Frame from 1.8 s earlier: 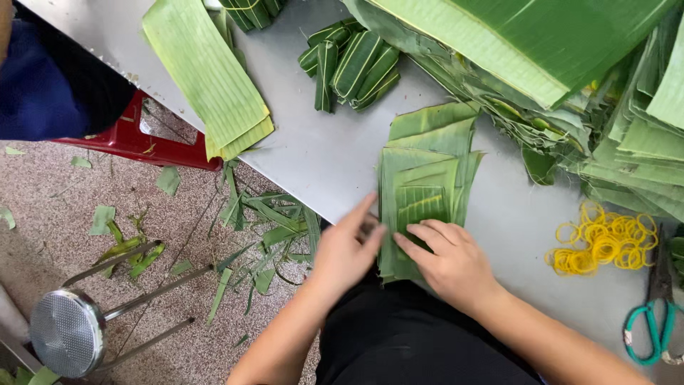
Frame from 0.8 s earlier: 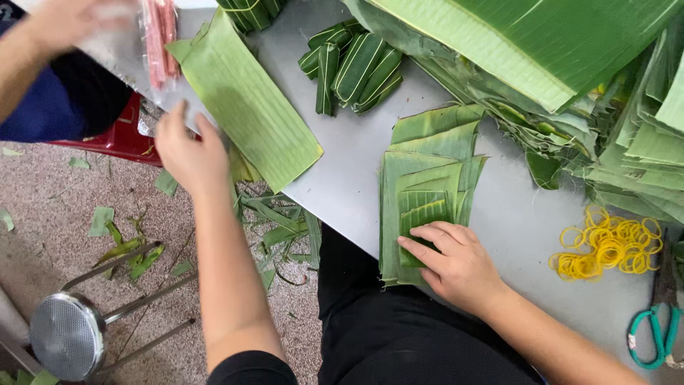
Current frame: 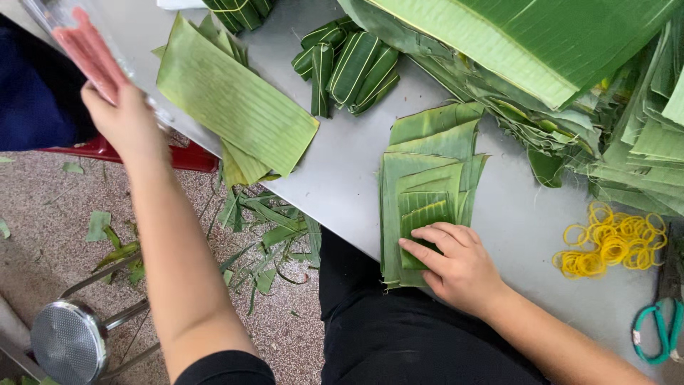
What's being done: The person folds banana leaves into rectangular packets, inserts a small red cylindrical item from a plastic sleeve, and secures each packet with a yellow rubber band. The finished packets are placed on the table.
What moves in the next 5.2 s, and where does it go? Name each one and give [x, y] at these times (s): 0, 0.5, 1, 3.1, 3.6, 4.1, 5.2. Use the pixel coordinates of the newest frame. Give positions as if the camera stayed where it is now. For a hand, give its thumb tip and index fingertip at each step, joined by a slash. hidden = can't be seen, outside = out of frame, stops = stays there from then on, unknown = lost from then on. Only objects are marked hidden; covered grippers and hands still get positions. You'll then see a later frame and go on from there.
bunch of red meat sticks in plastic sleeves: [88, 56] [294, 110] stops
red meat stick in plastic sleeve: hidden [311, 108] [311, 108] [311, 108] [311, 108] [311, 108] [372, 220]
left hand: [141, 86]/[119, 73] [228, 114]/[172, 106] [248, 98]/[235, 98] [445, 276]/[460, 239] [442, 275]/[455, 243] [438, 270]/[444, 239] [385, 220]/[386, 210]

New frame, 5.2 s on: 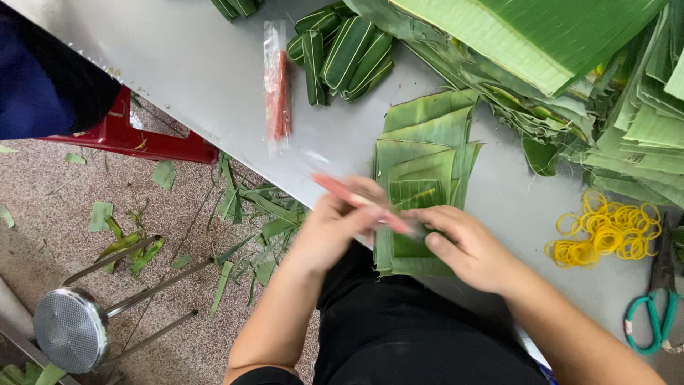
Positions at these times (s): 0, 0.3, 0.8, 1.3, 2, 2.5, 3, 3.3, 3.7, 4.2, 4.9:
red meat stick in plastic sleeve: [363, 205] [405, 216] [427, 236] [426, 233] hidden hidden hidden hidden hidden hidden hidden
banana leaf wrapper for one packet: [417, 201] [417, 201] [425, 216] [423, 211] [428, 207] [417, 226] [428, 216] [426, 219] [425, 199] [414, 172] [414, 224]
left hand: [376, 206]/[378, 197] [384, 212]/[398, 205] [397, 233]/[383, 244] [414, 258]/[414, 234] [417, 223]/[417, 203] [412, 275]/[421, 263] [421, 216]/[419, 207] [417, 236]/[415, 216] [416, 211]/[414, 195] [407, 191]/[409, 155] [422, 245]/[424, 210]
right hand: [424, 240]/[412, 219] [447, 233]/[434, 232] [453, 240]/[471, 253] [442, 263]/[437, 235] [436, 222]/[433, 202] [437, 248]/[428, 225] [445, 239]/[438, 217] [437, 240]/[431, 214] [433, 220]/[429, 195] [435, 194]/[427, 162] [433, 244]/[429, 204]

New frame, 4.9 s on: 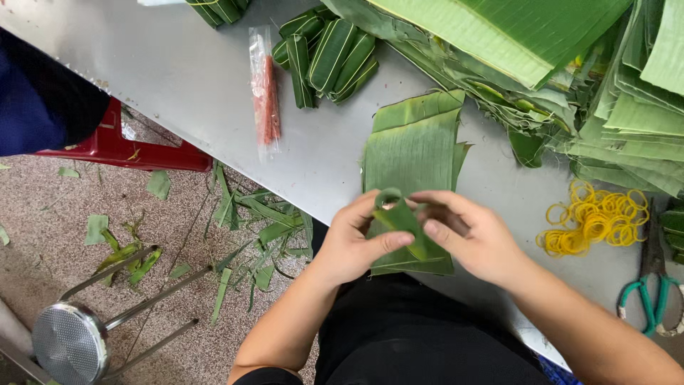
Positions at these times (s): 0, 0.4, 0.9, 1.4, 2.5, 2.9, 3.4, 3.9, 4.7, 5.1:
banana leaf wrapper for one packet: [402, 222] [411, 233] [423, 237] [435, 267] [457, 278] [447, 277] [441, 265] [426, 276] [404, 245] [406, 252]
yellow rubber band: hidden hidden hidden hidden hidden hidden hidden [453, 225] [393, 238] [427, 211]
left hand: [411, 243]/[411, 208] [420, 247]/[414, 204] [429, 279]/[424, 205] [415, 277]/[446, 232] [450, 315]/[454, 221] [442, 312]/[451, 239] [442, 309]/[435, 223] [422, 317]/[424, 225] [399, 275]/[418, 205] [418, 268]/[381, 225]
right hand: [422, 241]/[417, 202] [418, 276]/[406, 230] [427, 268]/[416, 221] [428, 280]/[420, 263] [457, 234]/[448, 240] [495, 227]/[484, 225] [553, 215]/[559, 214] [454, 228]/[444, 231] [430, 295]/[431, 281] [451, 215]/[419, 193]

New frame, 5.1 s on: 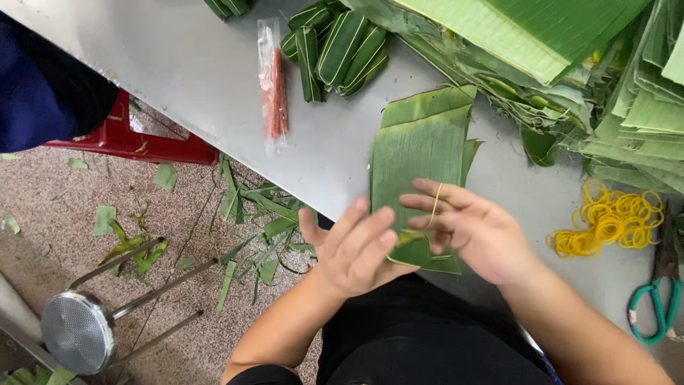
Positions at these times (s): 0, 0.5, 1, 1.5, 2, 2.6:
banana leaf wrapper for one packet: [411, 246] [417, 226] [388, 292] [403, 277] [306, 230] [349, 29]
yellow rubber band: [435, 205] [411, 226] [397, 292] [399, 277] [308, 230] [350, 26]
bunch of banded banana leaf packets: [338, 52] [338, 52] [338, 52] [338, 52] [338, 52] [374, 58]
left hand: [424, 263]/[388, 219] [433, 268]/[402, 187] [383, 336]/[408, 244] [400, 312]/[396, 233] [322, 260]/[304, 181] [369, 28]/outside
right hand: [459, 210]/[427, 187] [431, 267]/[415, 219] [434, 201]/[428, 209] [306, 246]/[290, 204] [366, 103]/[365, 84] [377, 39]/[373, 33]

